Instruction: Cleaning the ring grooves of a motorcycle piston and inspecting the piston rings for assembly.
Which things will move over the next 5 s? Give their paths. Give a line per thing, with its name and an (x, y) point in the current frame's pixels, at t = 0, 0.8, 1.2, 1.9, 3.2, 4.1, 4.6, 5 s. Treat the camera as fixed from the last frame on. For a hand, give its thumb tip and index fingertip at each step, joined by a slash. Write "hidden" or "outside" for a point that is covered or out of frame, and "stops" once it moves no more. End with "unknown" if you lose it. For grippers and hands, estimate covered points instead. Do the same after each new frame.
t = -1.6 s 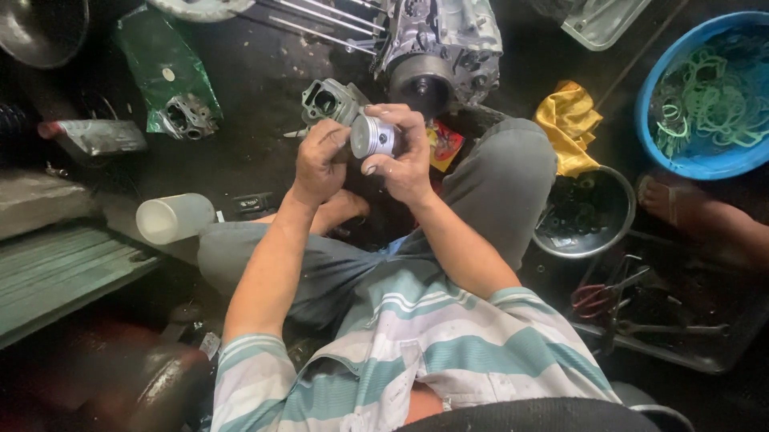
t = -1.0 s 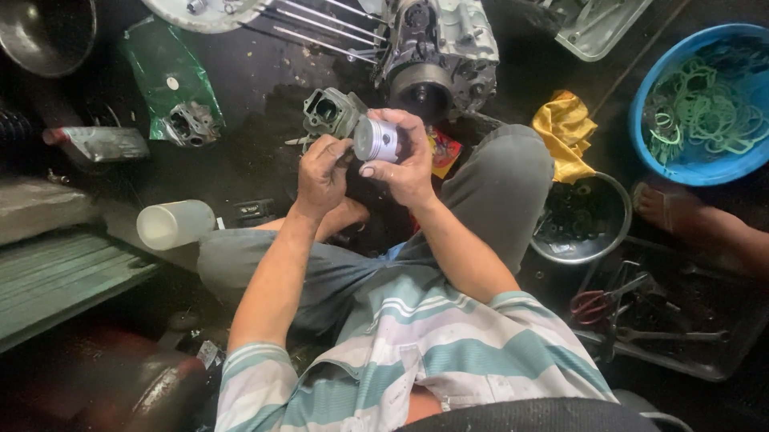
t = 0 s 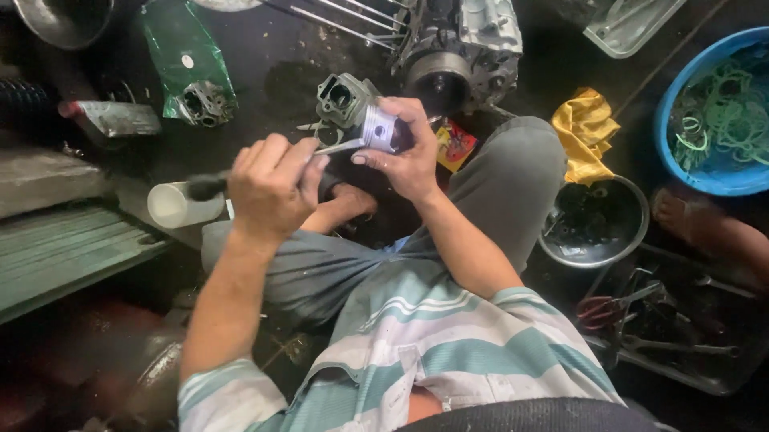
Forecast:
black-handled flat screwdriver: (279, 166) (248, 129) (281, 136) (292, 174) (292, 160) (293, 171) (307, 181) (292, 184)
thin metal piston rings: hidden (435, 117) (440, 127) (435, 127) (412, 116) (438, 130) (439, 137) (432, 137)
left hand: (322, 157)/(314, 142) (323, 126)/(316, 116) (325, 137)/(313, 126) (337, 153)/(325, 149) (339, 136)/(328, 137) (342, 146)/(322, 156) (340, 160)/(332, 163) (338, 158)/(327, 157)
right hand: (355, 155)/(385, 106) (352, 149)/(389, 91) (353, 146)/(389, 127) (360, 143)/(375, 135) (351, 147)/(360, 132) (365, 135)/(376, 129) (365, 139)/(380, 136) (364, 147)/(376, 140)

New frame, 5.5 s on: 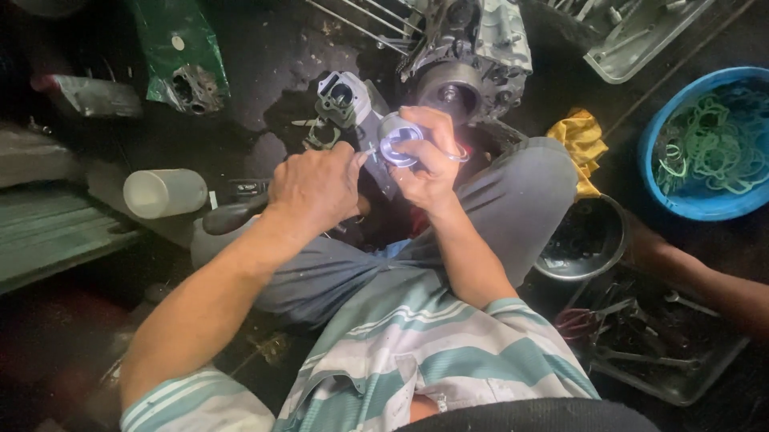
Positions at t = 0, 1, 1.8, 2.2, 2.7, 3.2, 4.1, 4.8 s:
silver motorcycle piston: (400, 139) (398, 134) (395, 135) (414, 122) (422, 124) (407, 134) (416, 136) (406, 131)
black-handled flat screwdriver: (306, 188) (306, 188) (312, 193) (341, 196) (359, 205) (357, 206) (360, 181) (362, 159)
left hand: (358, 157)/(340, 170) (355, 171)/(355, 168) (342, 183)/(354, 167) (366, 169)/(378, 167) (373, 180)/(384, 188) (365, 182)/(381, 187) (386, 164)/(386, 160) (380, 163)/(373, 166)
right hand: (385, 156)/(394, 149) (381, 155)/(394, 145) (384, 156)/(392, 142) (408, 136)/(416, 128) (395, 149)/(420, 129) (381, 164)/(406, 138) (388, 157)/(416, 135) (391, 161)/(409, 141)

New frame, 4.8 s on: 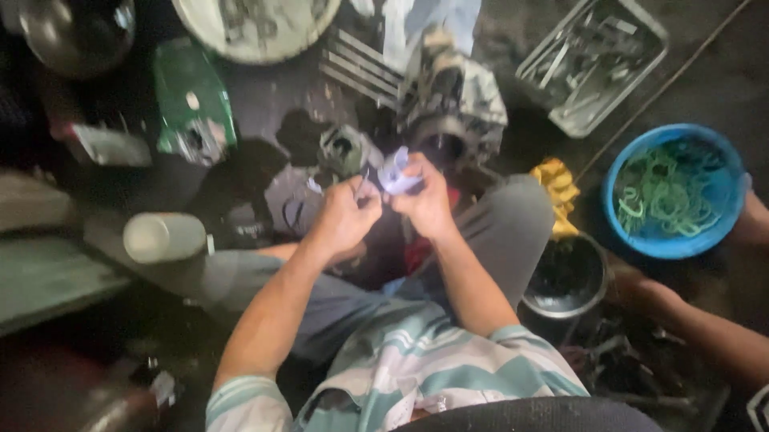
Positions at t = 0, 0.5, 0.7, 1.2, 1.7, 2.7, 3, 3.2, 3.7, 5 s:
silver motorcycle piston: (399, 172) (389, 168) (397, 159) (401, 159) (396, 168) (382, 178) (373, 182) (364, 179) (366, 180) (375, 200)
black-handled flat screwdriver: (361, 196) (362, 193) (364, 191) (364, 186) (348, 205) (311, 205) (306, 179) (307, 168) (311, 163) (333, 166)
left hand: (377, 198)/(370, 202) (370, 193)/(367, 188) (373, 188)/(370, 181) (369, 184)/(368, 177) (364, 197)/(365, 195) (333, 180)/(337, 186) (328, 160)/(338, 165) (326, 148)/(333, 154) (332, 146)/(337, 153) (370, 161)/(375, 166)
right hand: (386, 198)/(402, 181) (380, 190)/(395, 169) (380, 184)/(396, 165) (381, 182)/(400, 169) (372, 192)/(391, 169) (400, 178)/(384, 175) (399, 160)/(359, 187) (393, 156)/(354, 184) (398, 156)/(355, 188) (374, 238)/(374, 162)

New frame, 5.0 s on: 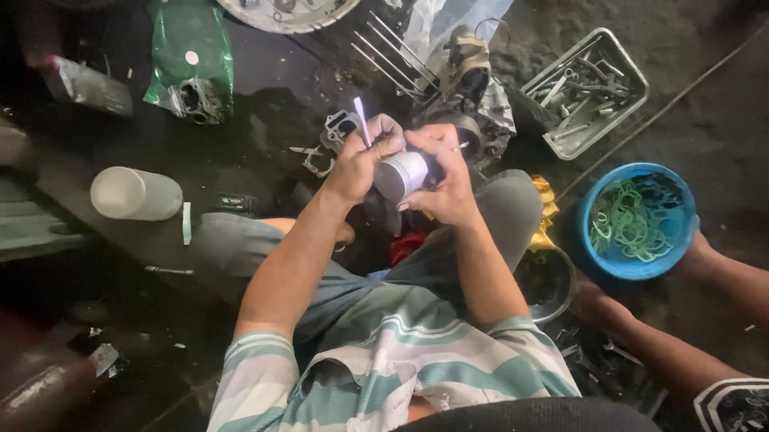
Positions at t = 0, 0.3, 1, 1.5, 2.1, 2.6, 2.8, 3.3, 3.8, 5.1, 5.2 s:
silver motorcycle piston: (402, 175) (415, 176) (391, 185) (387, 191) (405, 163) (411, 151) (410, 148) stops
black-handled flat screwdriver: (365, 136) (356, 142) (353, 153) (370, 148) (343, 144) (359, 160) (358, 161) (367, 167) (361, 169) (369, 168) (369, 168)
left hand: (404, 137)/(406, 143) (385, 137)/(393, 145) (381, 139)/(387, 149) (397, 145)/(396, 156) (389, 139)/(389, 137) (398, 155)/(398, 152) (398, 154)/(398, 153) (405, 156)/(403, 156) (398, 160)/(396, 161) stops
right hand: (397, 212)/(408, 138) (401, 199)/(431, 164) (385, 225)/(398, 202) (398, 204)/(392, 132) (413, 184)/(407, 142) (410, 170)/(421, 134) (405, 169)/(419, 135) (390, 174)/(420, 147) stops

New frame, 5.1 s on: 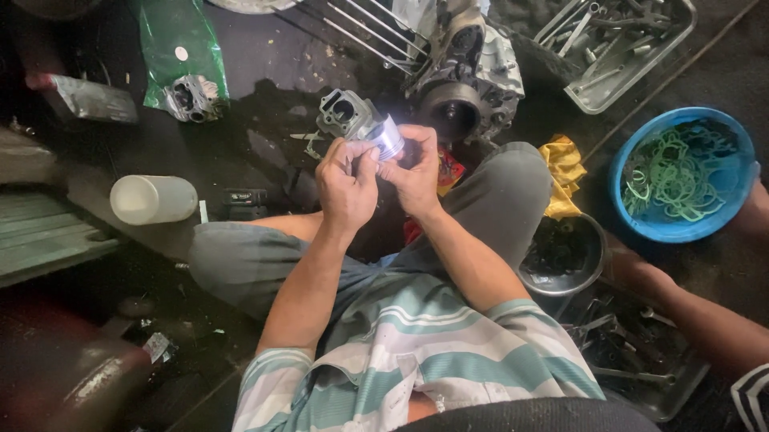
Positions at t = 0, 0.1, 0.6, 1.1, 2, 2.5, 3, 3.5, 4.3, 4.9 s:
left hand: (372, 148)/(372, 150) (372, 148)/(372, 151) (371, 150)/(368, 158) (384, 154)/(367, 148) (382, 155)/(371, 152) (373, 148)/(370, 153) (375, 149)/(373, 153) (375, 149)/(372, 154) (390, 151)/(378, 151) (391, 156)/(382, 157)
right hand: (372, 166)/(403, 135) (371, 166)/(403, 135) (372, 164)/(401, 134) (384, 166)/(396, 126) (387, 163)/(399, 122) (381, 161)/(405, 134) (381, 160)/(402, 123) (382, 159)/(402, 123) (403, 155)/(400, 116) (409, 149)/(401, 119)

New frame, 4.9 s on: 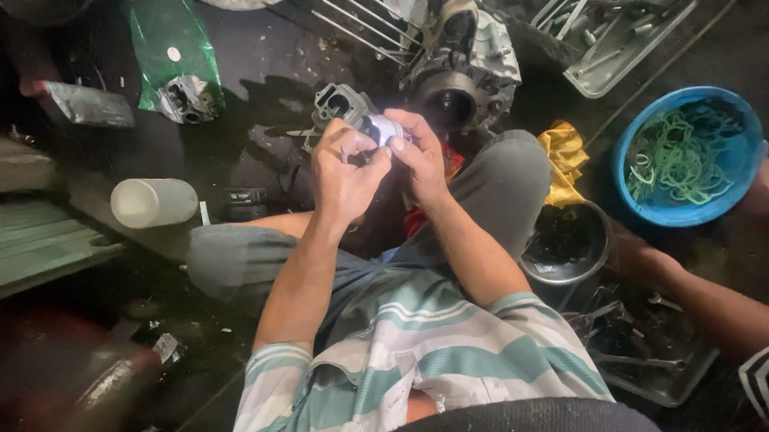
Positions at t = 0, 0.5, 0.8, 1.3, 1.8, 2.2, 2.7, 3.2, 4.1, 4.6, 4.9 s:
silver motorcycle piston: (382, 132) (379, 136) (375, 133) (375, 124) (379, 127) (376, 131) (382, 129) (504, 130) (529, 134) (507, 131) (507, 129)
black-handled flat screwdriver: (340, 156) (335, 168) (335, 171) (337, 164) (333, 177) (315, 155) (324, 158) (380, 155) (405, 233) (415, 221) (420, 218)
thin metal piston rings: hidden hidden hidden hidden hidden (423, 129) (428, 123) (480, 125) (569, 128) (547, 128) (548, 128)
left hand: (384, 149)/(375, 150) (384, 153)/(375, 141) (379, 148)/(373, 137) (381, 136)/(378, 127) (380, 144)/(381, 134) (366, 148)/(359, 143) (371, 149)/(368, 138) (427, 159)/(424, 132) (433, 254)/(435, 190) (412, 247)/(409, 212) (411, 237)/(416, 213)
right hand: (402, 141)/(393, 111) (388, 146)/(383, 121) (383, 143)/(376, 118) (385, 144)/(378, 106) (386, 151)/(383, 109) (376, 152)/(375, 113) (384, 148)/(388, 109) (496, 147)/(515, 111) (525, 149)/(529, 121) (495, 144)/(516, 113) (492, 142)/(512, 115)

